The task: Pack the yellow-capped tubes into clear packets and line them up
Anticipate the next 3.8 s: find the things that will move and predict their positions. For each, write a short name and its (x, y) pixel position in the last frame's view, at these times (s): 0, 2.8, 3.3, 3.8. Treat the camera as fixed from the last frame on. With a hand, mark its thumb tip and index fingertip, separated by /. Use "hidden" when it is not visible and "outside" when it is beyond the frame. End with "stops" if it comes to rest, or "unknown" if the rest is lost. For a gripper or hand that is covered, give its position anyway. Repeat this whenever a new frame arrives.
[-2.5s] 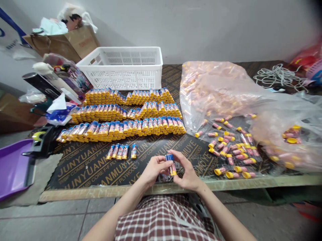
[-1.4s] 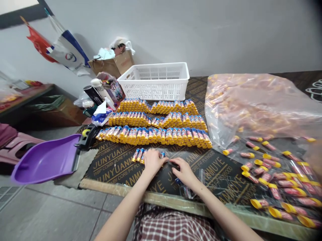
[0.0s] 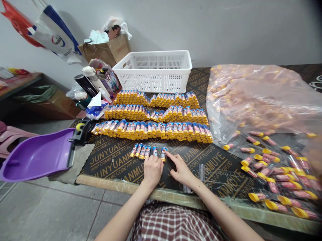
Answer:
large translucent bag of tubes: (257, 104) hidden (268, 101) (269, 103)
heap of loose yellow-capped tubes: hidden hidden (263, 132) (268, 153)

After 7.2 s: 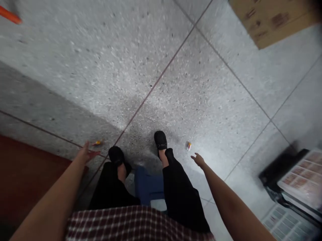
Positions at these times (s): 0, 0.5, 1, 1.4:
pink tube with yellow cap: (97, 143) (167, 175) hidden hidden
pink tube with yellow cap: (189, 146) (191, 159) hidden hidden
right hand: (193, 153)/(194, 152) (187, 160)/(189, 159) unknown

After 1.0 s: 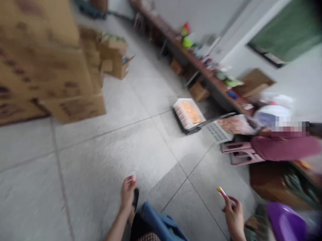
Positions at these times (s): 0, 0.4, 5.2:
pink tube with yellow cap: (133, 179) (306, 125) hidden
pink tube with yellow cap: (223, 195) outside hidden
left hand: (154, 170)/(150, 169) (320, 129)/(301, 124) unknown
right hand: (221, 195)/(213, 194) outside outside

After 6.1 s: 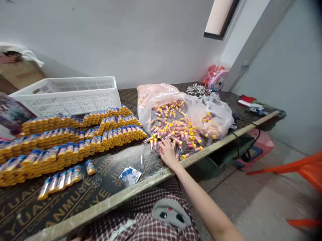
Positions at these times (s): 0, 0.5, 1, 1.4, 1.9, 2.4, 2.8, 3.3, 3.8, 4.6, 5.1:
pink tube with yellow cap: hidden hidden (154, 168) (137, 156) (130, 161) (125, 169) (126, 171) (100, 161) (82, 170) stops
clear packet with blue top: hidden (126, 176) (128, 173) (121, 160) (120, 162) (125, 167) (126, 169) (101, 160) (82, 169) stops
pink tube with yellow cap: hidden hidden hidden hidden hidden (144, 157) (144, 157) (148, 157) (152, 158) (146, 155) (140, 154)
clear packet with blue top: hidden hidden hidden hidden hidden hidden hidden hidden (139, 163) (134, 162) (131, 160)
right hand: (161, 150)/(158, 147) (151, 167)/(148, 160) (153, 168)/(156, 168) (141, 160)/(141, 155) (137, 167)/(133, 161) (135, 172)/(130, 154) (135, 177)/(127, 156) (136, 169)/(134, 148) (153, 161)/(148, 156) (144, 156)/(141, 151) (135, 160)/(135, 156)

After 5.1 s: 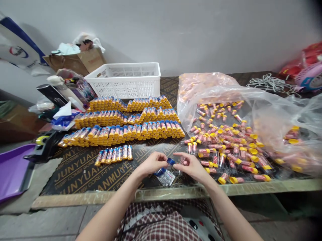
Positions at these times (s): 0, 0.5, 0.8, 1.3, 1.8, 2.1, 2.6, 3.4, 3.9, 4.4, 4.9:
pink tube with yellow cap: (185, 163) (175, 169) (178, 162) (181, 161) (168, 173) (167, 172) (166, 172) (170, 169) (162, 173) (160, 169) (167, 175)
clear packet with blue top: (169, 161) (165, 155) (167, 160) (156, 156) (156, 156) (156, 157) (153, 156) (151, 158) (152, 161) (155, 160) (166, 172)
left hand: (169, 165)/(169, 167) (166, 155)/(164, 156) (168, 164)/(165, 161) (160, 156)/(157, 156) (155, 150)/(154, 153) (156, 151)/(155, 154) (153, 152)/(152, 154) (153, 154)/(151, 156) (150, 154)/(149, 156) (159, 158)/(157, 158) (170, 169)/(168, 171)
right hand: (175, 165)/(175, 159) (169, 158)/(170, 162) (170, 161)/(173, 164) (179, 158)/(178, 144) (167, 174)/(172, 158) (166, 172)/(168, 158) (165, 172)/(167, 158) (169, 170)/(171, 161) (168, 183)/(161, 174) (169, 179)/(160, 171) (172, 183)/(168, 157)

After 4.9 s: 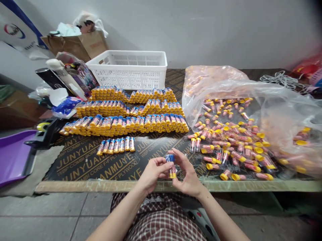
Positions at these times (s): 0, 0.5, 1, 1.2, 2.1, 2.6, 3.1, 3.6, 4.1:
pink tube with yellow cap: (172, 169) (172, 167) (136, 140) (137, 142) (130, 145) stops
clear packet with blue top: (171, 165) (171, 164) (137, 139) (137, 141) (130, 144) stops
pink tube with yellow cap: (193, 145) (193, 145) (193, 145) (193, 145) (191, 145) (192, 155) (181, 158) (173, 162) (176, 159)
clear packet with blue top: hidden hidden hidden (162, 165) (170, 166) (168, 157) (162, 151) (160, 153) (159, 151)
left hand: (175, 163)/(173, 165) (174, 163)/(173, 165) (142, 142)/(138, 143) (139, 143)/(134, 141) (162, 162)/(161, 166) (165, 158)/(159, 159) (162, 150)/(160, 151) (159, 148)/(159, 153) (157, 147)/(159, 154)
right hand: (176, 177)/(173, 150) (174, 176)/(175, 150) (171, 164)/(175, 144) (173, 164)/(172, 150) (190, 146)/(190, 134) (191, 158)/(191, 155) (186, 168)/(184, 160) (180, 172)/(175, 163) (182, 171)/(178, 161)

